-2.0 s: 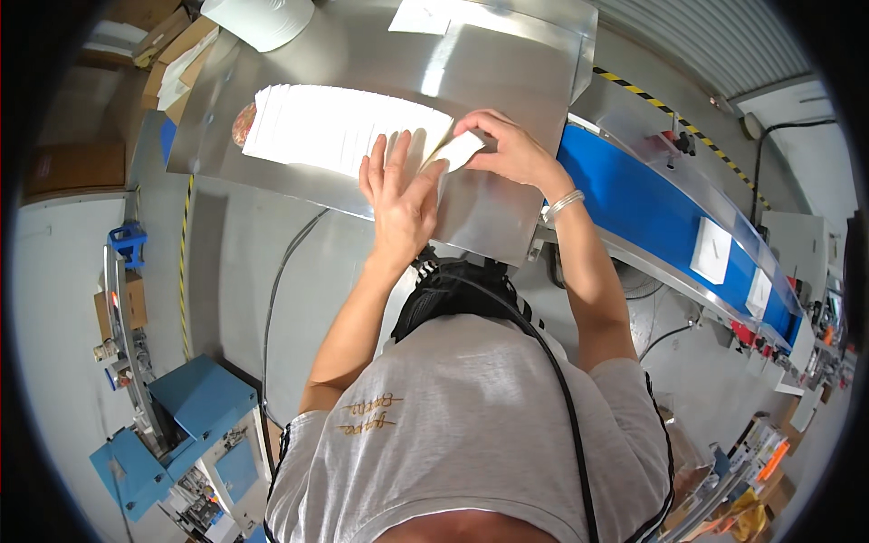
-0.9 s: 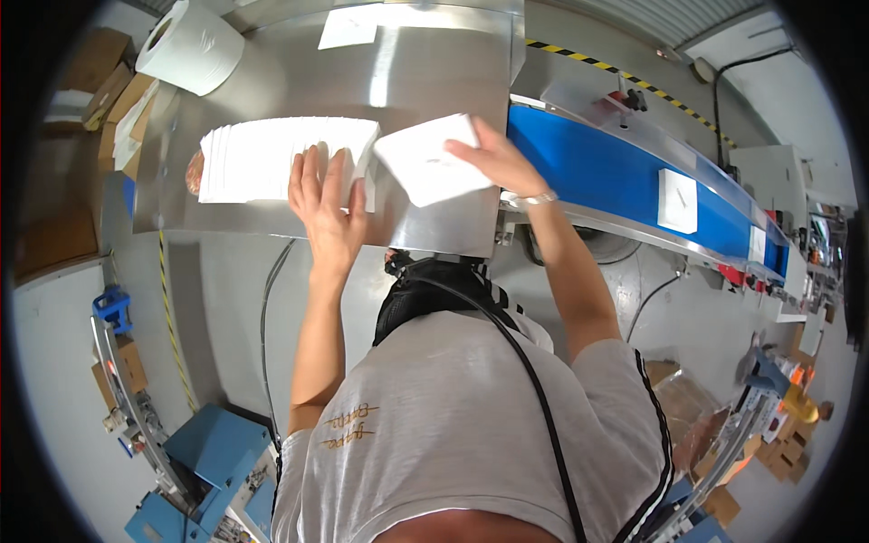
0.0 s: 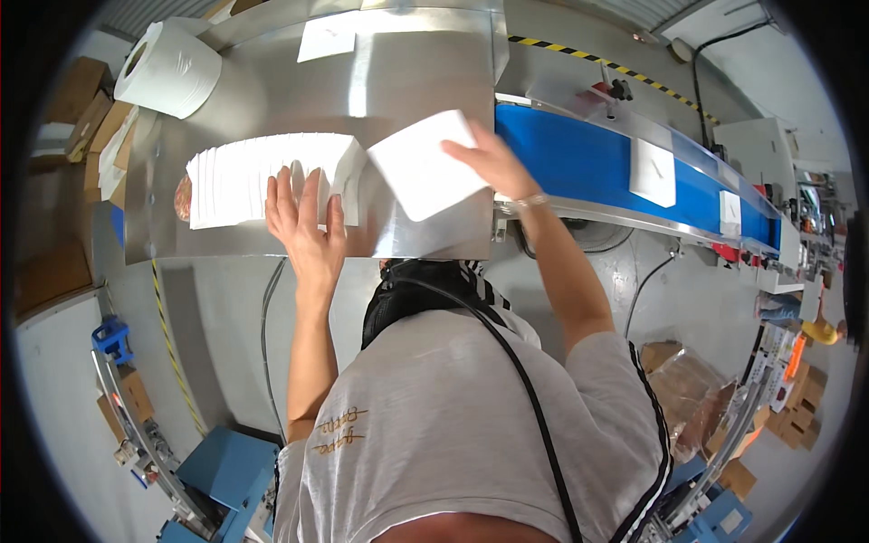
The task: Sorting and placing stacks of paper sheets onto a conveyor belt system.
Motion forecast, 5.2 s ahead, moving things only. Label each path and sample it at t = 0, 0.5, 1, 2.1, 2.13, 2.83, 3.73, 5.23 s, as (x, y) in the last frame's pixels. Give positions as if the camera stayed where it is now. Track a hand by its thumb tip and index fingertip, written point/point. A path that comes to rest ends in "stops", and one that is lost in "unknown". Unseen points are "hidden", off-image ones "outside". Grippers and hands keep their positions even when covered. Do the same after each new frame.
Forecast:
white paper stack: (424, 164) (722, 210) (722, 210) (722, 210) (722, 210) (722, 210) hidden hidden
white paper stack: hidden (351, 158) (512, 145) (654, 180) (654, 180) (654, 180) (654, 180) hidden
white paper stack: hidden hidden hidden (563, 147) (558, 149) (672, 190) (672, 190) hidden
white paper stack: hidden hidden hidden hidden hidden (515, 142) (670, 188) (670, 188)
white paper stack: hidden hidden hidden hidden hidden hidden (467, 149) (735, 224)
left hand: (336, 198)/(317, 171) (341, 203)/(341, 179) (331, 200)/(322, 173) (320, 202)/(314, 179) (320, 202)/(316, 179) (310, 197)/(300, 170) (300, 196)/(288, 167) (295, 200)/(295, 170)
right hand: (443, 146)/(440, 135) (442, 152)/(437, 115) (535, 132)/(537, 130) (572, 132)/(600, 122) (547, 132)/(570, 114) (544, 136)/(547, 128) (511, 138)/(511, 126) (328, 161)/(320, 128)

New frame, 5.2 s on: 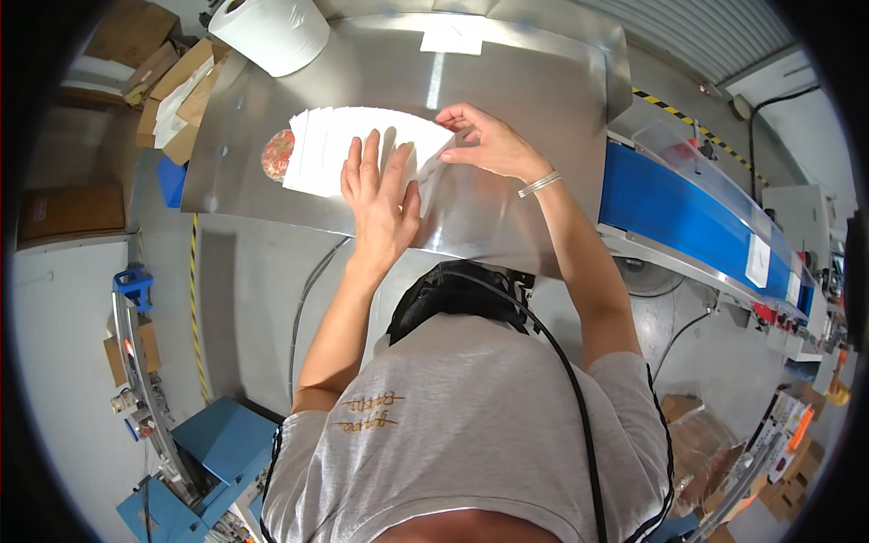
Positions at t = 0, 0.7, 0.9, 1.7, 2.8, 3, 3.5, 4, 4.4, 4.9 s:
white paper stack: (437, 143) (482, 157) (583, 176) (790, 281) (790, 281) (790, 281) (790, 281) hidden hidden hidden
white paper stack: hidden hidden hidden (449, 169) (773, 278) (773, 278) (773, 278) (773, 278) (773, 278) hidden
white paper stack: hidden hidden hidden hidden (525, 166) (636, 183) (745, 251) stops
white paper stack: hidden hidden hidden hidden hidden hidden (399, 139) (615, 187) (667, 210) (667, 210)
white paper stack: hidden hidden hidden hidden hidden hidden hidden hidden (312, 142) (472, 156)
left hand: (407, 187)/(416, 156) (407, 178)/(394, 142) (396, 180)/(394, 147) (391, 176)/(381, 144) (368, 174)/(364, 145) (368, 173)/(368, 145) (378, 175)/(383, 148) (369, 175)/(369, 145) (365, 173)/(375, 152) (346, 167)/(338, 138)
right hand: (444, 156)/(439, 121) (488, 156)/(486, 138) (603, 169)/(601, 163) (499, 155)/(497, 136) (549, 149)/(544, 138) (656, 182)/(659, 173) (429, 149)/(424, 116) (634, 176)/(640, 171) (517, 150)/(520, 121) (508, 145)/(507, 131)

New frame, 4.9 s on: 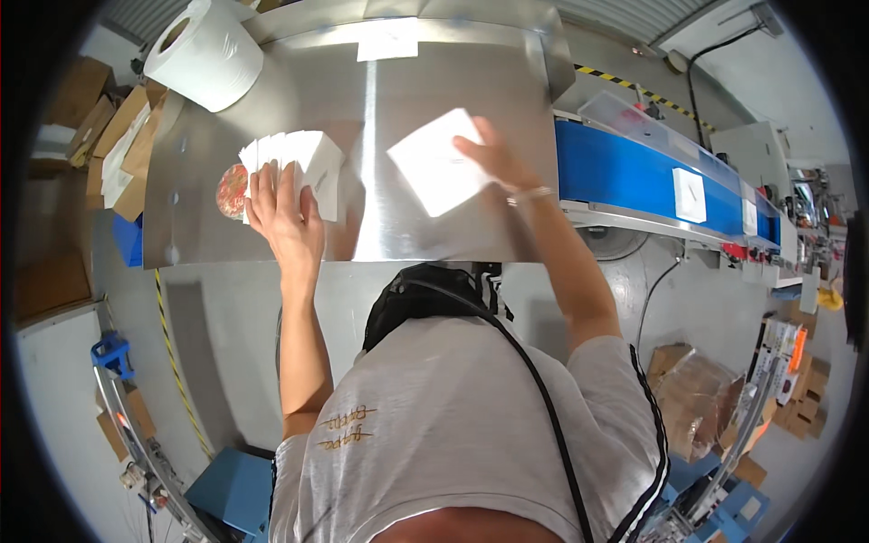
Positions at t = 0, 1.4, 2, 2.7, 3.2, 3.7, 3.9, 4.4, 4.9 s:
white paper stack: (440, 162) (721, 217) (721, 217) (721, 217) hidden hidden hidden hidden hidden
white paper stack: hidden (587, 166) (778, 236) (778, 236) (778, 236) (778, 236) (778, 236) (778, 236) hidden
white paper stack: hidden hidden (291, 169) (615, 170) (680, 181) (762, 224) stops
white paper stack: hidden hidden hidden hidden hidden (617, 202) (600, 199) (607, 178) (750, 219)
white paper stack: (292, 170) (297, 167) (283, 157) (423, 165) (498, 175) (484, 166) (482, 162) (487, 167) (471, 157)
left hand: (305, 191)/(293, 163) (306, 196)/(294, 167) (310, 194)/(300, 170) (387, 194)/(387, 156) (466, 213)/(475, 180) (467, 212)/(483, 189) (468, 213)/(484, 191) (466, 204)/(469, 172) (454, 201)/(466, 177)
right hand: (462, 142)/(458, 128) (612, 164)/(615, 151) (355, 166)/(339, 134) (611, 163)/(608, 163) (659, 174)/(682, 167) (537, 199)/(539, 157) (519, 202)/(518, 159) (612, 166)/(605, 166) (563, 186)/(572, 144)

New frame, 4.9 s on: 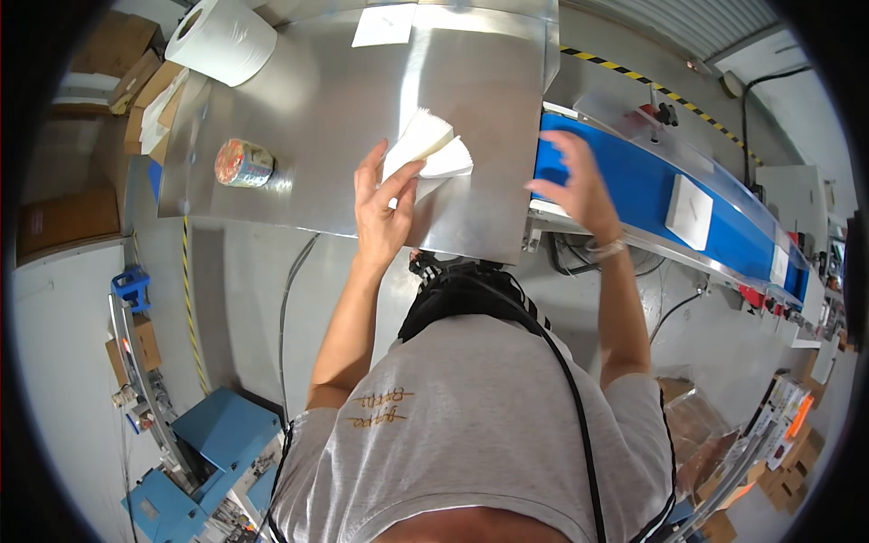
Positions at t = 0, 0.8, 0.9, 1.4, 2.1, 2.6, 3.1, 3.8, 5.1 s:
white paper stack: (448, 159) (660, 189) (682, 204) (682, 204) (682, 204) (682, 204) hidden hidden hidden
white paper stack: (417, 144) (471, 161) (479, 168) (477, 159) (679, 201) (758, 254) (758, 254) hidden hidden
left hand: (412, 186)/(420, 163) (433, 179)/(436, 147) (439, 182)/(439, 149) (431, 177)/(436, 148) (479, 168)/(480, 145) (512, 190)/(518, 175) (528, 168)/(539, 157) (541, 308)/(566, 295) (479, 526)/(493, 522)
right hand: (540, 182)/(553, 138) (649, 183)/(676, 171) (597, 188)/(625, 148) (468, 188)/(476, 120) (687, 198)/(689, 200) (657, 273)/(666, 272) (468, 288)/(469, 285) (384, 362)/(388, 361) (373, 452)/(372, 447)

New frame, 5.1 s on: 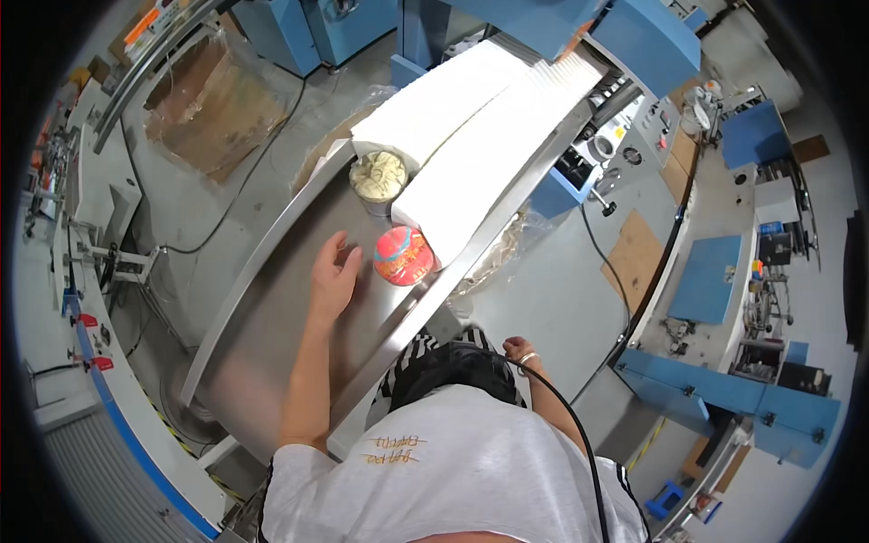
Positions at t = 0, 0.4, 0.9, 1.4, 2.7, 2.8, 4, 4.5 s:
red can: (403, 255) (403, 255) (403, 255) (403, 255) (389, 262) (390, 262) (381, 269) (276, 286)
left hand: (355, 252)/(340, 235) (366, 229)/(354, 186) (372, 224)/(363, 179) (354, 235)/(345, 202) (407, 279)/(374, 236) (408, 278)/(375, 235) (395, 279)/(364, 238) (354, 296)/(327, 267)
right hand: (499, 345)/(501, 344) (506, 319)/(509, 317) (514, 321)/(517, 320) (504, 289)/(506, 287) (442, 286)/(447, 278) (440, 293)/(444, 283) (430, 266)/(415, 251) (429, 268)/(414, 252)

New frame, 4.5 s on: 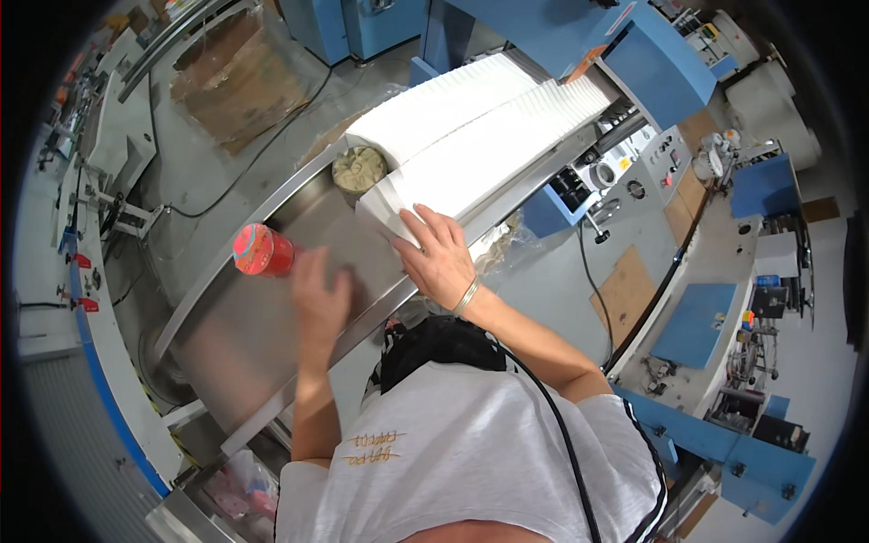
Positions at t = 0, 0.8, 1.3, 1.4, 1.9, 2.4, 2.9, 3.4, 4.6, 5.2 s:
long row of folded white paper: (459, 170) (459, 170) (459, 170) (459, 170) (459, 170) (459, 170) (458, 170) (452, 172) (291, 311) (292, 306)
left hand: (336, 276)/(315, 244) (396, 259)/(355, 239) (396, 260)/(349, 243) (392, 259)/(348, 244) (392, 255)/(349, 239) (396, 257)/(353, 240) (369, 253)/(350, 236) (391, 218)/(361, 222) (239, 380)/(229, 368) (251, 370)/(231, 355)
right hand: (410, 261)/(397, 243) (534, 184)/(537, 169) (558, 143)/(568, 122) (561, 142)/(568, 120) (564, 143)/(563, 126) (562, 146)/(560, 130) (542, 134)/(549, 132) (528, 135)/(537, 135) (334, 275)/(361, 216) (305, 247)/(322, 187)

